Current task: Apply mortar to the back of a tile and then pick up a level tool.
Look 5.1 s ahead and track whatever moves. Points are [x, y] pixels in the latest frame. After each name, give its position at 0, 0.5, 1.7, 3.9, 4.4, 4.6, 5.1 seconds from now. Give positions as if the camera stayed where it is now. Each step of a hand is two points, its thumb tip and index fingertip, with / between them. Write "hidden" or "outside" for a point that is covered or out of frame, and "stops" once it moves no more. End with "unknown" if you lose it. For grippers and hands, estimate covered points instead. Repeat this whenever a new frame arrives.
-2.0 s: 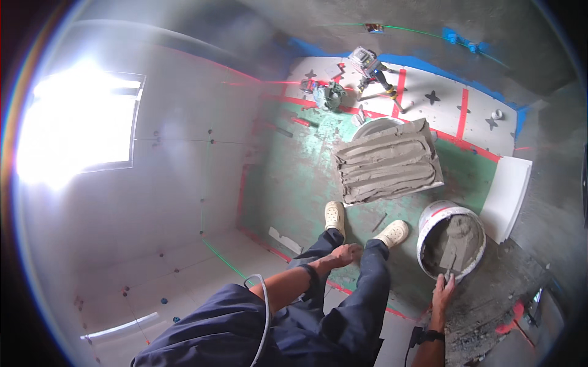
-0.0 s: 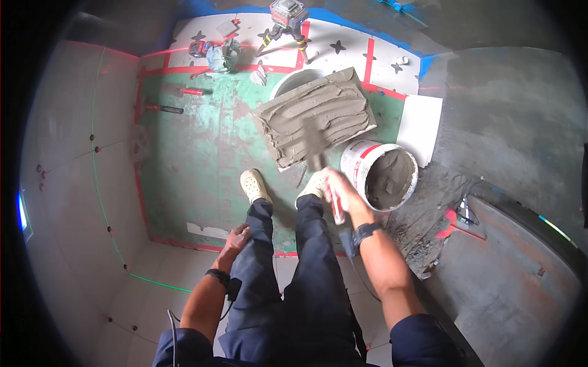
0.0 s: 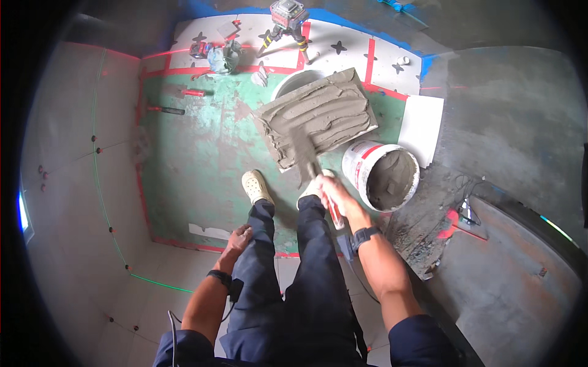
trowel with red handle: [311, 167] [291, 189] [374, 210] stops
left hand: [251, 227]/[251, 225] [263, 224]/[263, 222] [346, 60]/[347, 57] [359, 64]/[351, 67] [232, 107]/[227, 105] [193, 176]/[190, 172] [217, 243]/[214, 243]
right hand: [320, 177]/[319, 189] [300, 202]/[302, 212] [309, 175]/[293, 176] [309, 161]/[298, 165] [281, 221]/[282, 223] [287, 232]/[281, 237] [280, 262]/[294, 245]

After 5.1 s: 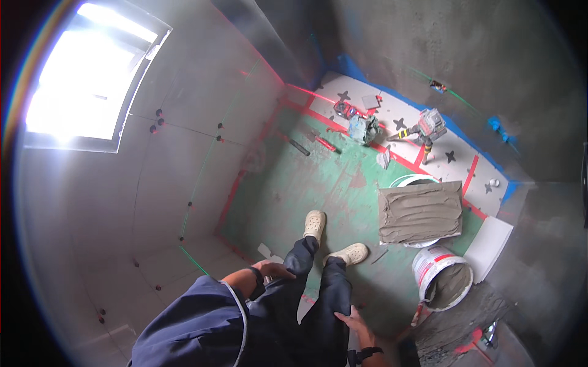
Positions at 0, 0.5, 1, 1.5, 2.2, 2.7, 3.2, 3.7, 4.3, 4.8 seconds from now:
left hand: [296, 278]/[286, 275] [292, 279]/[285, 271] [283, 276]/[278, 269] [282, 271]/[285, 261] [285, 283]/[290, 270] [282, 294]/[282, 285] [280, 291]/[280, 284] [276, 270]/[282, 261] [298, 226]/[295, 228] [403, 307]/[400, 299]
right hand: [336, 314]/[350, 306] [321, 321]/[329, 315] [312, 325]/[320, 318] [305, 314]/[317, 310] [306, 316]/[318, 311] [310, 324]/[321, 318] [304, 327]/[318, 318] [308, 309]/[324, 305] [340, 359]/[339, 359] outside

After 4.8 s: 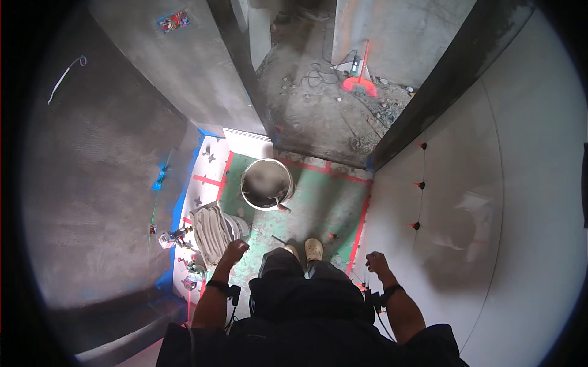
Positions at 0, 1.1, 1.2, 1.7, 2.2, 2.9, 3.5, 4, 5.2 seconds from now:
left hand: [248, 247]/[246, 250] [304, 162]/[301, 166] [305, 149]/[301, 154] [319, 86]/[318, 86] [358, 48]/[355, 48] [431, 61]/[428, 58] [442, 80]/[440, 77] [455, 82]/[455, 80] [407, 97]/[410, 97]
right hand: [367, 256]/[366, 259] [389, 208]/[384, 212] [390, 204]/[384, 207] [373, 147]/[367, 153] [389, 104]/[379, 110] [417, 107]/[412, 108] [407, 79]/[404, 81] [422, 96]/[416, 101] [362, 49]/[363, 50]

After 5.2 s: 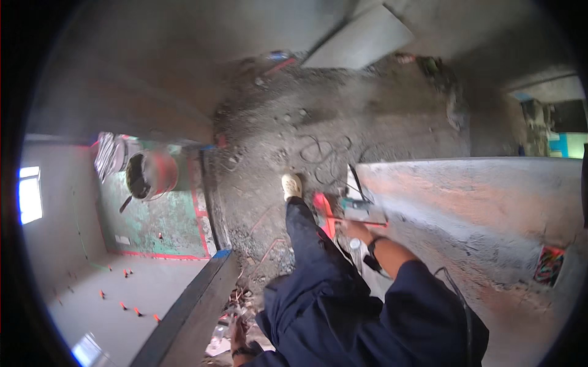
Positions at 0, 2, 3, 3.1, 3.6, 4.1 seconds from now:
left hand: [239, 318]/[241, 321] [412, 46]/[409, 47] [491, 83]/[490, 84] [492, 81]/[491, 82] [515, 106]/[514, 105] [516, 95]/[516, 95]
right hand: [338, 229]/[342, 227] [450, 132]/[447, 135] [505, 147]/[503, 149] [523, 143]/[521, 144] [523, 141]/[521, 147] [523, 141]/[523, 141]

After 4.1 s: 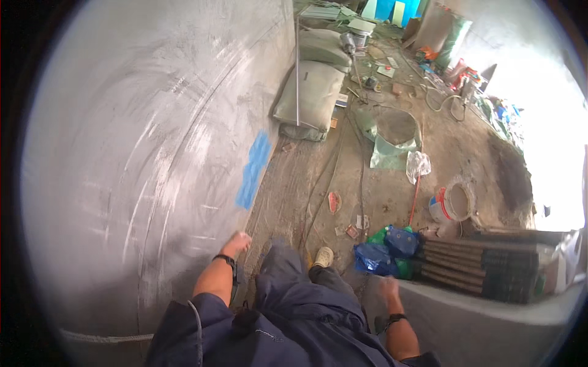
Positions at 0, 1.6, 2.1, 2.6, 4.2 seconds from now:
long metal ruler: [298, 75] [328, 78] [304, 207] outside hidden
left hand: [251, 240]/[250, 244] [324, 140]/[320, 147] [318, 261]/[303, 268] outside/[278, 358] unknown
right hand: [379, 287]/[381, 284] [344, 50]/[340, 55] [285, 152]/[281, 159] outside/[257, 366] outside

